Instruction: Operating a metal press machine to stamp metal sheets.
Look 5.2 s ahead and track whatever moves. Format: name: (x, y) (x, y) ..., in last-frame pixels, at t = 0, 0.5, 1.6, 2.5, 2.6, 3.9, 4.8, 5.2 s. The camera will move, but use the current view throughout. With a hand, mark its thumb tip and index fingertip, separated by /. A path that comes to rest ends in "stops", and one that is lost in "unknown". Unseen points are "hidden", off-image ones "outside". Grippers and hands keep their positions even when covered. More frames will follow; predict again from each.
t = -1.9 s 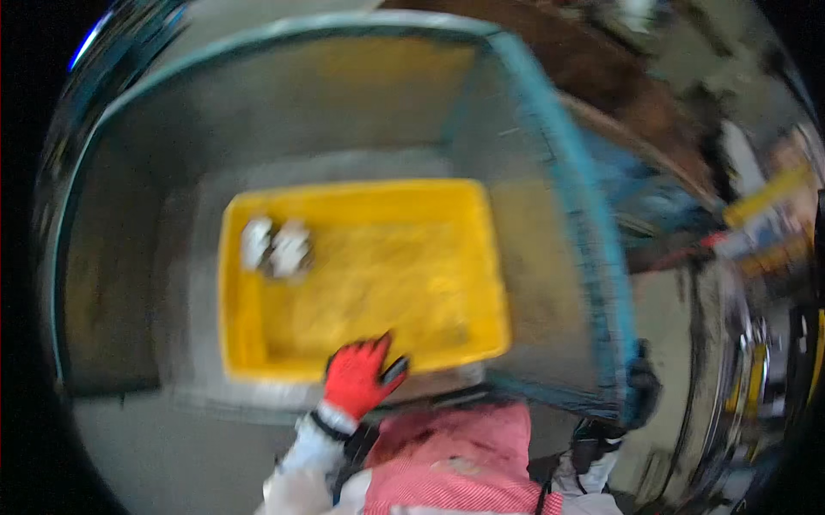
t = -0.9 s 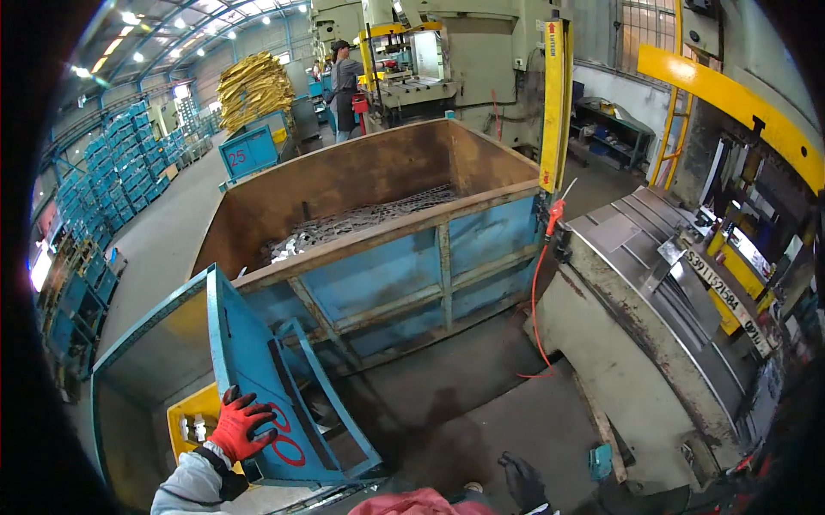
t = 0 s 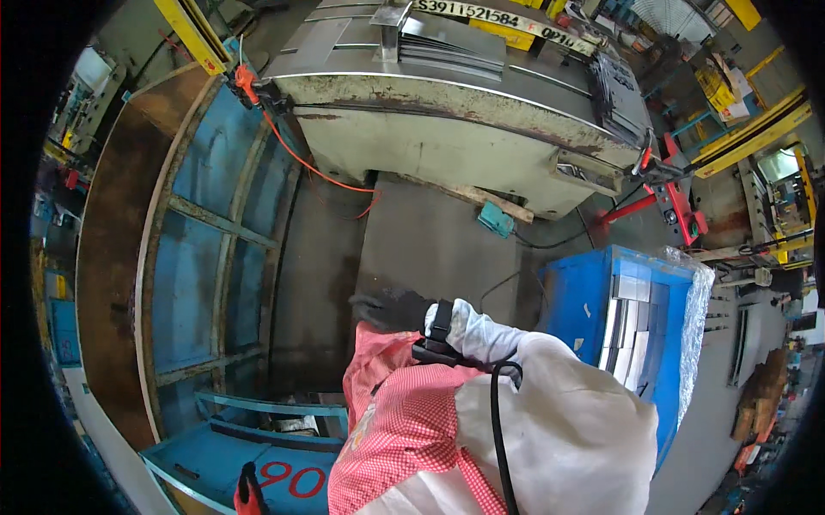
left hand: (258, 484)/(253, 472) (262, 369)/(247, 343) (383, 184)/(355, 181) (407, 95)/(416, 91) (414, 93)/(419, 88) (430, 74)/(436, 55) unknown
right hand: (371, 319)/(358, 304) (412, 285)/(403, 271) (457, 140)/(444, 141) (501, 137)/(492, 132) (501, 135)/(492, 130) (640, 160)/(648, 158) (635, 168)/(637, 166) (626, 164)/(637, 174)

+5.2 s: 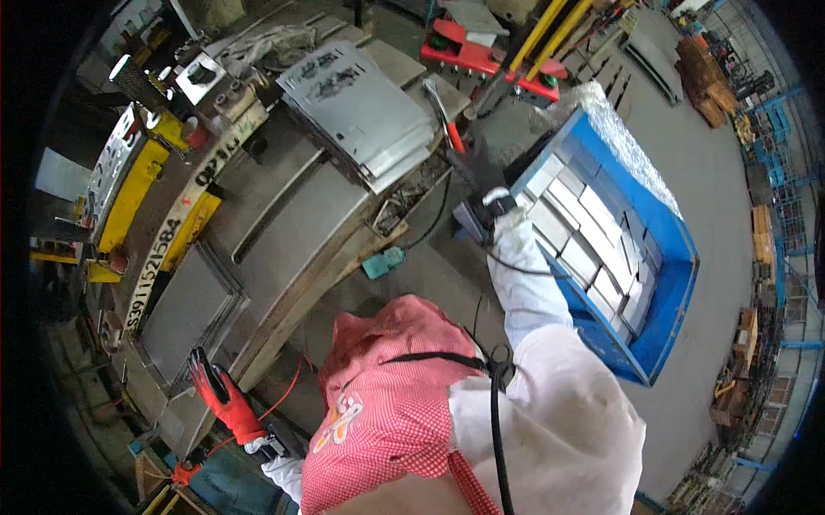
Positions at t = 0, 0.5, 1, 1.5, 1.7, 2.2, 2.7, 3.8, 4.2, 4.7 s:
red-handled magnetic pickup tool: (449, 124) (450, 120) (478, 172) (253, 295) (252, 294) (237, 279) (208, 305) (175, 255) (165, 249) (163, 239)
rectangular steel sheet: (187, 312) (187, 312) (187, 312) (187, 312) (187, 312) (187, 312) (175, 335) (127, 192) (121, 196) (115, 199)
left hand: (218, 371)/(199, 356) (228, 373)/(208, 357) (245, 378)/(219, 366) (271, 391)/(246, 383) (275, 398)/(252, 390) (269, 391)/(256, 381) (229, 376)/(222, 347) (131, 231)/(133, 212) (133, 240)/(128, 219) (123, 232)/(138, 211)
right hand: (447, 152)/(466, 137) (450, 145)/(444, 148) (454, 215)/(445, 215) (299, 317)/(288, 301) (292, 307)/(286, 297) (276, 287)/(267, 273) (267, 315)/(246, 278) (231, 270)/(229, 247) (213, 254)/(214, 240) (211, 238)/(214, 234)

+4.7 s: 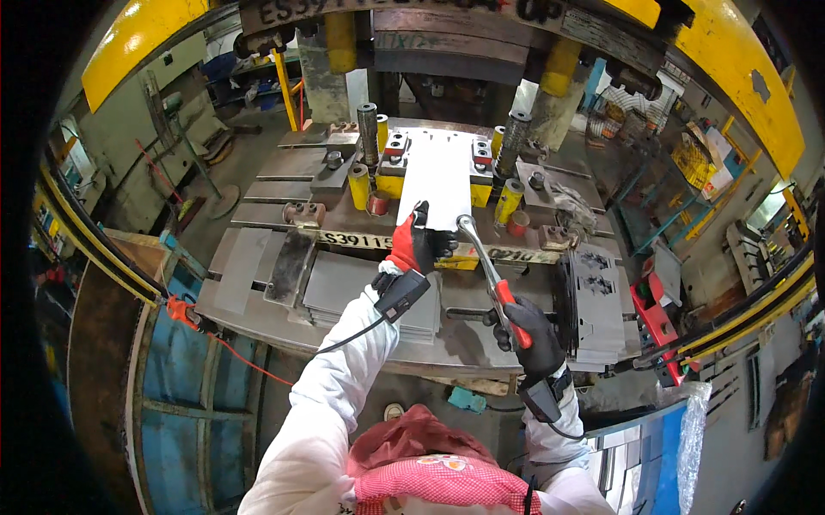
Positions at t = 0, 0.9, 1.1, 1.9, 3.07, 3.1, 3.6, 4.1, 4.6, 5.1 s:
red-handled magnetic pickup tool: (494, 276) (531, 391) (525, 397) (530, 415) (514, 409) (515, 409) (515, 403) (509, 408) (509, 360) (478, 171)
rectangular steel sheet: (436, 180) (435, 181) (438, 179) (438, 183) (439, 181) (439, 180) (438, 180) (441, 203) (441, 180) (441, 191)
right hand: (512, 309)/(494, 300) (531, 427)/(524, 415) (528, 431)/(519, 419) (524, 444)/(522, 430) (511, 438)/(504, 429) (511, 437)/(505, 428) (511, 433)/(507, 420) (504, 439)/(500, 425) (507, 401)/(501, 378) (488, 174)/(473, 177)

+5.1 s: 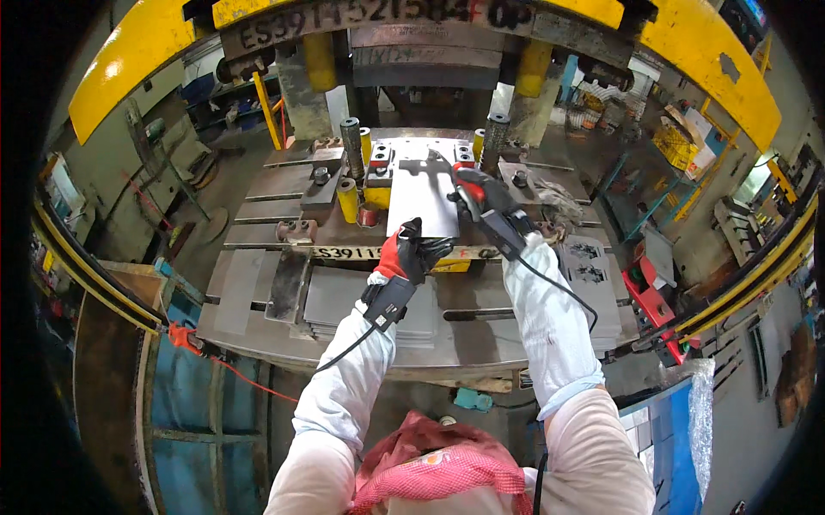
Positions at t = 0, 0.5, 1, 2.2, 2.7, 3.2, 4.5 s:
red-handled magnetic pickup tool: (456, 176) (516, 372) (511, 369) (490, 386) (501, 398) (498, 392) (458, 195)
rectangular steel sheet: (423, 200) (417, 196) (417, 172) stops
small stamped metal part: (423, 165) (490, 327) (482, 337) stops
left hand: (407, 218)/(424, 215) (399, 225)/(411, 223) (407, 194)/(415, 191) (288, 375)/(265, 349) stops
right hand: (466, 178)/(452, 183) (521, 401)/(517, 384) (517, 400)/(513, 385) (494, 416)/(487, 407) (500, 427)/(496, 416) (498, 420)/(486, 418) (467, 218)/(461, 203)

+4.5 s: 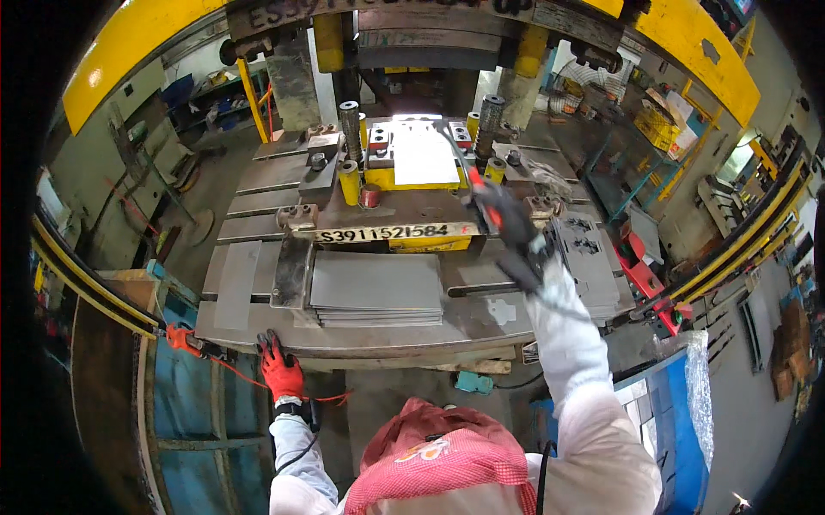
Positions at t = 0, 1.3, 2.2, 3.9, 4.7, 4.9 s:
red-handled magnetic pickup tool: (468, 169) (543, 333) (482, 201) (534, 366) (535, 374) (536, 378)
rectangular steel sheet: (423, 153) (447, 201) (438, 179) (424, 166) (423, 164) (429, 170)
left hand: (292, 359)/(271, 335) (398, 210)/(396, 200) (377, 196)/(416, 203) (415, 197)/(439, 199) stops
right hand: (479, 190)/(470, 177) (543, 372)/(548, 335) (499, 225)/(486, 213) (542, 392)/(531, 381) (543, 397)/(532, 387) (543, 401)/(532, 389)

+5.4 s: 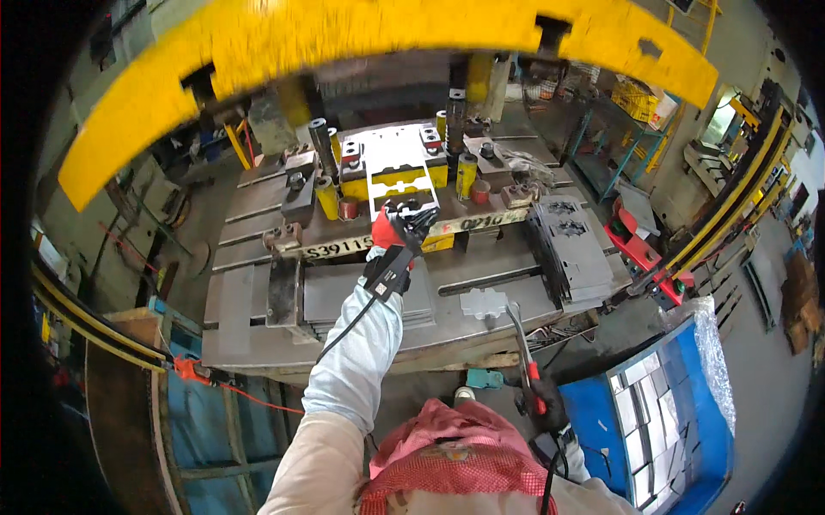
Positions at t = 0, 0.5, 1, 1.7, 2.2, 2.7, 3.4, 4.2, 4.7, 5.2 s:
red-handled magnetic pickup tool: (527, 355) (448, 146) (534, 294) (485, 309) (467, 304) (503, 309) (481, 241) (473, 243) stops
rectangular steel sheet: (397, 174) (423, 168) (365, 244) hidden hidden hidden hidden hidden hidden hidden
rectangular steel sheet: (361, 292) (361, 292) (361, 292) (361, 292) (367, 293) (409, 207) (410, 169) (398, 171) stops
small stamped metal part: hidden (418, 129) (496, 243) (480, 299) stops
left hand: (407, 197)/(422, 200) (401, 201)/(422, 199) (333, 310)/(338, 287) (183, 446)/(180, 441) (389, 327)/(390, 311) (388, 237)/(401, 225) (388, 200)/(399, 200) (388, 201)/(395, 207) (386, 202)/(390, 205) (387, 197)/(400, 203)
right hand: (539, 382)/(528, 371) (444, 170)/(433, 165) (548, 321)/(536, 304) (503, 334)/(493, 311) (489, 333)/(479, 306) (526, 343)/(508, 314) (503, 265)/(485, 257) (497, 264)/(479, 258) (495, 265)/(477, 261) (499, 266)/(484, 255)

